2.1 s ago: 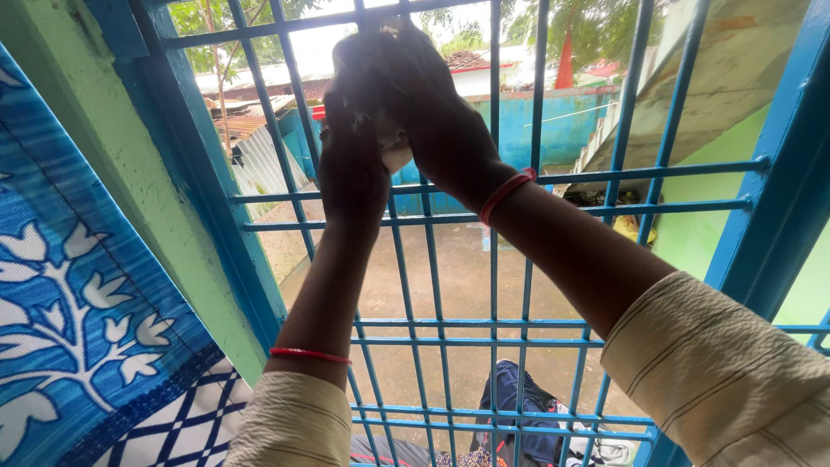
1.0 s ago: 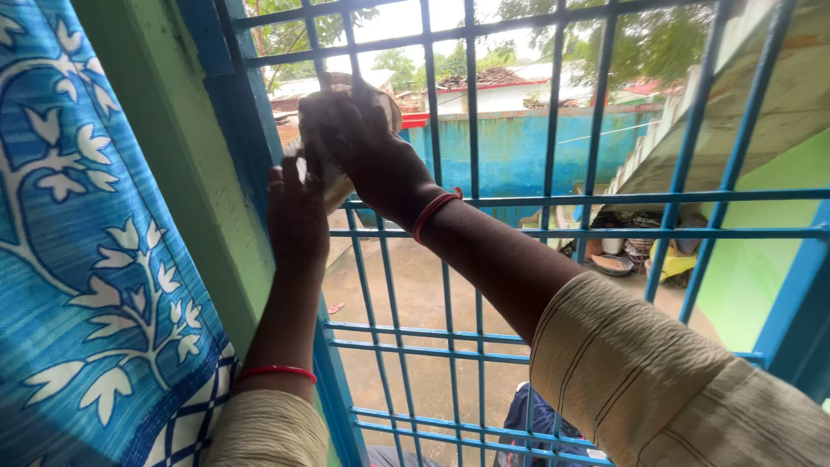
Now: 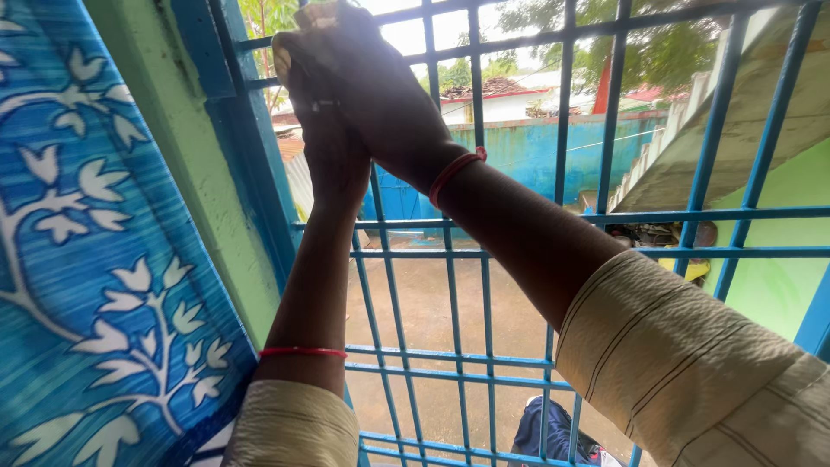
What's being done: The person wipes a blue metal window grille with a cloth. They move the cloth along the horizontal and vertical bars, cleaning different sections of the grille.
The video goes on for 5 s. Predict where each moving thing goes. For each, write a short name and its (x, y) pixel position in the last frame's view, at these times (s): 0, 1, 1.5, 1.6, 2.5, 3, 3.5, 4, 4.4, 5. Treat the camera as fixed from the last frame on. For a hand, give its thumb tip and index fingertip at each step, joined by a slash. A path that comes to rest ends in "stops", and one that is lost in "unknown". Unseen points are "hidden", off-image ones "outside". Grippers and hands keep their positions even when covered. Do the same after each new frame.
crumpled beige cloth: (318, 58) outside outside outside outside outside outside outside outside outside
left hand: (357, 92)/(334, 59) (324, 38)/outside (270, 17)/outside outside outside outside outside outside outside outside
right hand: (327, 78)/(297, 28) (306, 22)/outside outside outside outside outside outside outside outside outside

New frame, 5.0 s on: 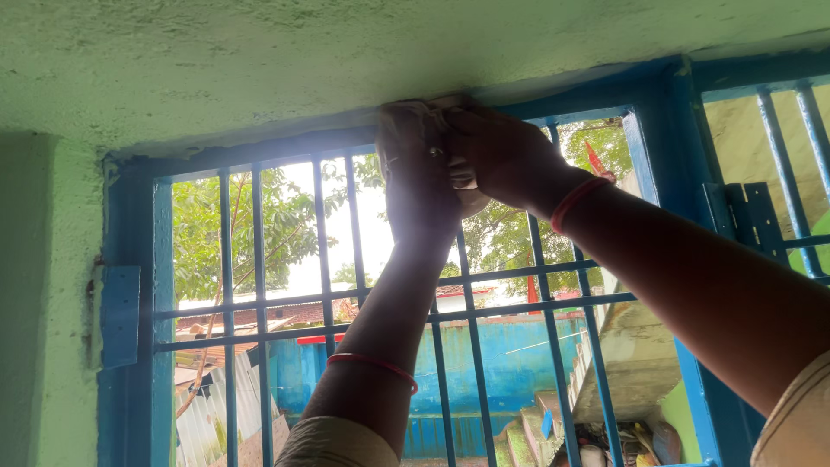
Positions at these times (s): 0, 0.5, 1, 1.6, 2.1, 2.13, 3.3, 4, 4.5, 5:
crumpled beige cloth: (433, 145) (488, 134) (533, 122) (562, 121) (600, 113) (601, 114) (612, 136) (603, 194) (624, 170) (616, 193)
left hand: (440, 147)/(404, 102) (478, 131)/(468, 94) (536, 134)/(518, 85) (563, 135)/(550, 91) (615, 133)/(611, 84) (615, 131)/(610, 82) (582, 168)/(594, 122) (583, 208)/(584, 180) (590, 197)/(588, 161) (584, 222)/(579, 178)
right hand: (462, 152)/(440, 139) (528, 150)/(494, 137) (586, 149)/(548, 128) (615, 140)/(574, 124) (622, 132)/(611, 104) (623, 132)/(612, 103) (628, 160)/(648, 138) (603, 213)/(636, 210) (611, 193)/(632, 196) (611, 222)/(619, 192)

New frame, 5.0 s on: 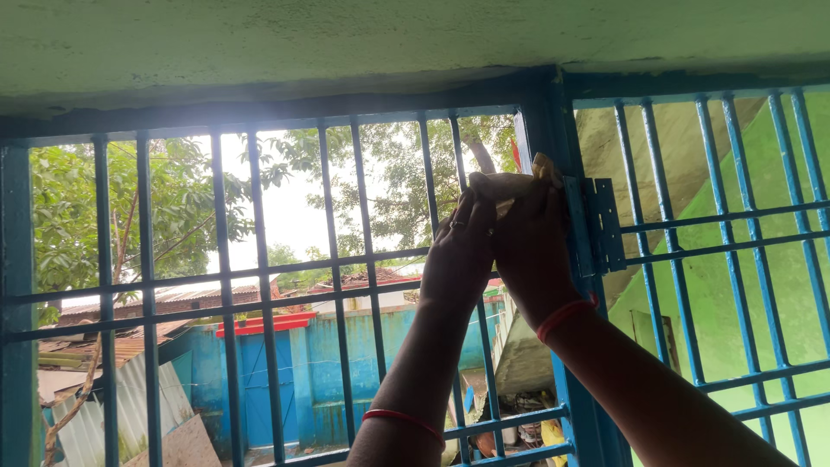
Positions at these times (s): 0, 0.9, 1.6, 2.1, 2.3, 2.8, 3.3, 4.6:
crumpled beige cloth: (512, 197) (509, 229) (529, 316) (528, 322) (533, 327) (526, 307) (520, 384) (390, 271)
left hand: (485, 223)/(481, 182) (507, 254)/(514, 235) (523, 333)/(524, 305) (508, 364)/(514, 332) (508, 366)/(514, 335) (508, 335)/(511, 306) (505, 406)/(499, 393) (381, 270)/(380, 243)
right hand: (509, 223)/(515, 197) (516, 282)/(521, 235) (533, 356)/(536, 324) (520, 361)/(532, 323) (528, 367)/(540, 329) (531, 338)/(539, 296) (541, 437)/(533, 379) (422, 279)/(397, 247)

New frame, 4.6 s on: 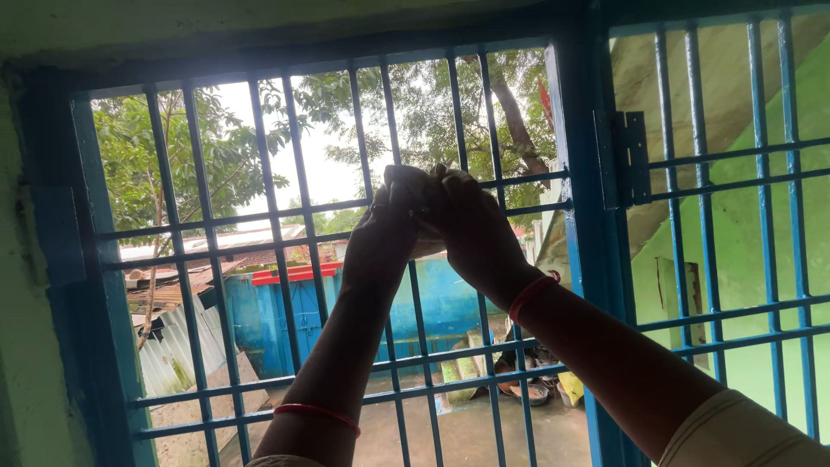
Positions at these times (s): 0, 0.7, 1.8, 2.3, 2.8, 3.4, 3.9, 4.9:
crumpled beige cloth: (418, 205) (359, 210) (255, 213) (204, 220) (189, 243) (92, 267) (91, 274) (171, 389)
left hand: (408, 205)/(406, 177) (348, 208)/(353, 181) (238, 231)/(235, 217) (204, 218)/(196, 190) (181, 246)/(182, 226) (80, 295)/(79, 272) (94, 298)/(67, 261) (168, 406)/(159, 386)
right hand: (451, 212)/(424, 178) (381, 202)/(358, 164) (255, 230)/(238, 201) (198, 222)/(175, 181) (195, 248)/(162, 215) (89, 274)/(47, 245) (99, 292)/(75, 246) (214, 407)/(210, 390)

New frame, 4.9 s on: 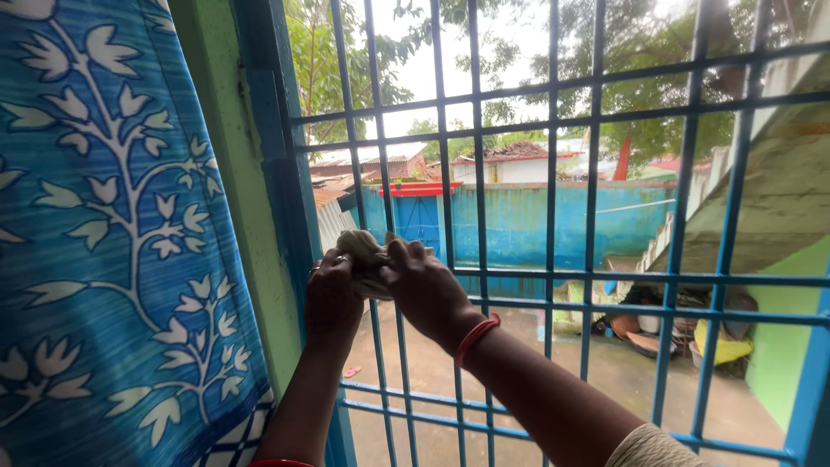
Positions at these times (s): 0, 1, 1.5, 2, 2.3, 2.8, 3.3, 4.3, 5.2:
crumpled beige cloth: (363, 262) (642, 252) (693, 257) (699, 261) (698, 262) (731, 262) (755, 312) (745, 362) outside
left hand: (360, 275)/(354, 259) (619, 267)/(626, 239) (693, 279)/(697, 255) (694, 288)/(701, 255) (696, 267)/(696, 257) (711, 284)/(713, 264) (732, 324)/(742, 308) (738, 379)/(750, 359) outside
right hand: (395, 283)/(392, 269) (693, 278)/(672, 248) (759, 283)/(736, 243) (765, 299)/(739, 251) (778, 289)/(739, 253) (792, 288)/(766, 266) (823, 332)/(793, 316) (792, 397)/(783, 376) outside

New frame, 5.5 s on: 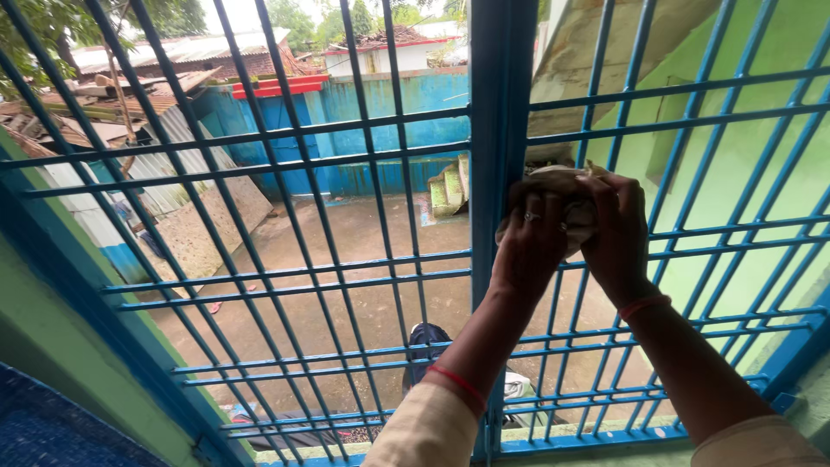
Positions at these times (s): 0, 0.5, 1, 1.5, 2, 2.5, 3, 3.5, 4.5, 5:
crumpled beige cloth: (560, 208) (560, 237) (585, 242) (671, 240) (694, 252) (710, 235) (739, 239) (787, 242) (749, 246) (618, 247)
left hand: (552, 233)/(548, 207) (546, 263)/(555, 243) (591, 244)/(596, 227) (670, 258)/(675, 231) (684, 264)/(695, 236) (720, 254)/(735, 243) (741, 275)/(763, 254) (790, 269)/(829, 261) (744, 271)/(777, 265) (622, 263)/(628, 241)
right hand: (581, 213)/(584, 181) (578, 254)/(575, 236) (610, 243)/(608, 225) (688, 253)/(696, 226) (706, 266)/(704, 247) (731, 246)/(744, 232) (764, 245)/(770, 223) (811, 244)/(825, 238) (770, 258)/(790, 243) (635, 261)/(646, 236)

